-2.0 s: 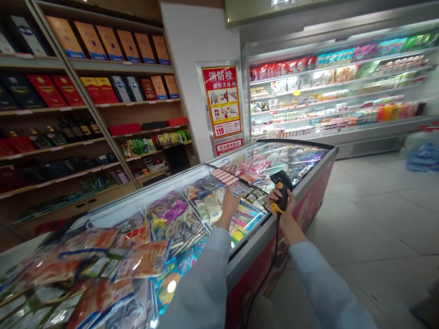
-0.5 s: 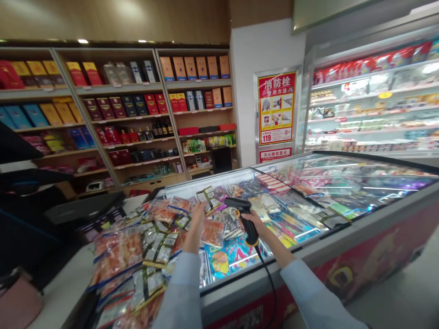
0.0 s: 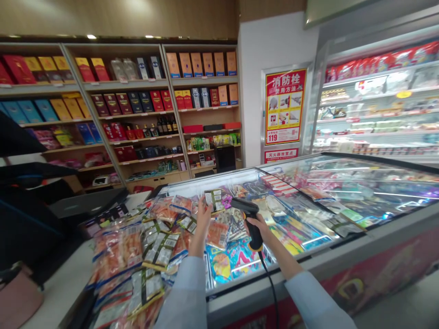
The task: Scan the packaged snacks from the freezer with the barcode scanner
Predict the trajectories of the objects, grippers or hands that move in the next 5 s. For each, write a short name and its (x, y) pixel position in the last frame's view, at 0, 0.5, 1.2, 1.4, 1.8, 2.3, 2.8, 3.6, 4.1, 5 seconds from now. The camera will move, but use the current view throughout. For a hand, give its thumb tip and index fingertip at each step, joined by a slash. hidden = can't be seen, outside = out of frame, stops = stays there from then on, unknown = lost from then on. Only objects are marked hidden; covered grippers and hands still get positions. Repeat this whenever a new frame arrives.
black and yellow barcode scanner: (251, 221) (254, 223) (266, 226) (298, 223) (381, 227) (385, 237) (376, 233) (289, 236) (290, 237) (283, 233)
green and silver snack packet: (214, 201) (202, 205) (182, 211) (202, 219) stops
green and silver snack packet: (341, 225) (341, 225) (341, 225) (341, 225) (341, 225) (348, 222) (298, 207) (249, 200) (249, 201) (241, 192)
right hand: (246, 218)/(247, 222) (248, 217)/(247, 221) (266, 218)/(262, 222) (299, 215)/(291, 217) (382, 221)/(371, 221) (386, 230)/(376, 233) (374, 225)/(367, 227) (284, 229)/(278, 231) (287, 231)/(278, 230) (278, 223)/(273, 227)

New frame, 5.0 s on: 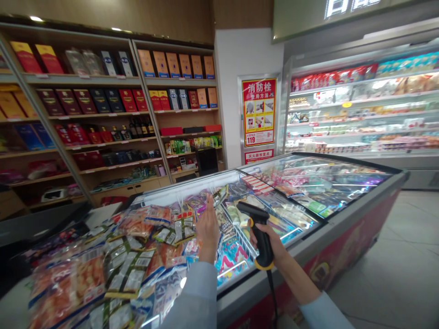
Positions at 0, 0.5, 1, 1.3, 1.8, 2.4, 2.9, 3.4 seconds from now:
black and yellow barcode scanner: (260, 232) (245, 233) (241, 236) (238, 238) (232, 214) (231, 209) (232, 213) (219, 235)
green and silver snack packet: (219, 196) (208, 193) (201, 201) (197, 206) (217, 216) (209, 208) (195, 206) hidden
right hand: (255, 223)/(251, 228) (242, 220)/(237, 228) (237, 222)/(238, 237) (233, 225)/(234, 240) (230, 209)/(229, 214) (229, 204)/(221, 206) (226, 205)/(226, 209) (213, 225)/(216, 228)

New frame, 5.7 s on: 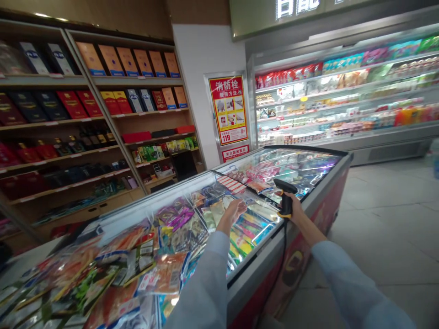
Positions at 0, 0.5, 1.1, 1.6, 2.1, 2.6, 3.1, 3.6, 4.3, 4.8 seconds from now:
black and yellow barcode scanner: (286, 197) (281, 199) (286, 200) (288, 201) (226, 289) outside outside (170, 299) hidden hidden
orange snack packet with blue edges: (257, 186) (257, 186) (256, 182) (247, 190) (150, 268) (109, 328) outside outside outside outside
left hand: (243, 199)/(244, 200) (255, 189)/(257, 190) (261, 188)/(256, 181) (249, 197)/(242, 193) (152, 289)/(135, 271) outside outside outside outside outside
right hand: (284, 194)/(280, 194) (279, 193)/(276, 194) (283, 195)/(280, 197) (285, 197)/(282, 198) (213, 282)/(214, 275) outside outside (161, 290)/(174, 288) unknown

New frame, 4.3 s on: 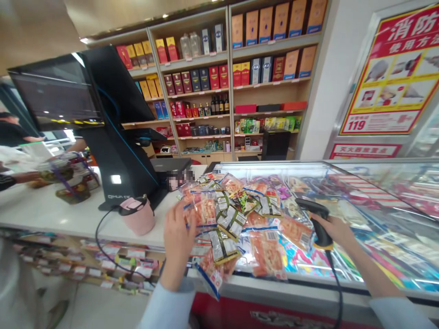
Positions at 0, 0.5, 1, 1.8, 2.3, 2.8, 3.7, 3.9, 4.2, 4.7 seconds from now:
black smartphone: (180, 180) (183, 178) (200, 192) (265, 244) (268, 274) (269, 281) (271, 268) (274, 269) stops
left hand: (193, 211)/(190, 199) (179, 180)/(177, 177) unknown

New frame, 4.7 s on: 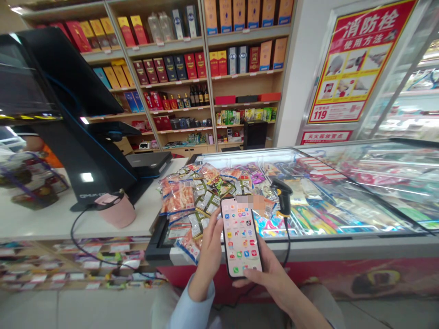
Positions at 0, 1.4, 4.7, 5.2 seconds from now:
black smartphone: (241, 237) (240, 243) (151, 169) (152, 170)
left hand: (220, 218)/(222, 209) (219, 213)/(226, 217) (162, 168)/(136, 166) (153, 157)/(132, 150)

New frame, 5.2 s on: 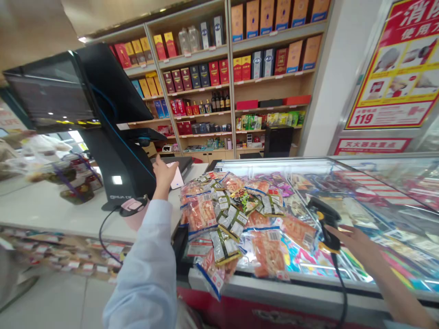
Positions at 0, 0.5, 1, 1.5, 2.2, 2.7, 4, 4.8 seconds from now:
black and yellow barcode scanner: (330, 221) (332, 219) (290, 186) (290, 195) (290, 195) (304, 195) outside (373, 212)
orange snack packet with blue edges: (202, 212) (200, 212) (221, 169) (222, 172) (222, 170) (221, 166) (363, 234) hidden
left hand: (177, 163)/(158, 155) (205, 221)/(173, 206) (223, 179)/(204, 166) (223, 184)/(212, 172) (222, 184)/(212, 173) (220, 182)/(212, 166) (356, 238)/(351, 221) (275, 185)/(274, 176)

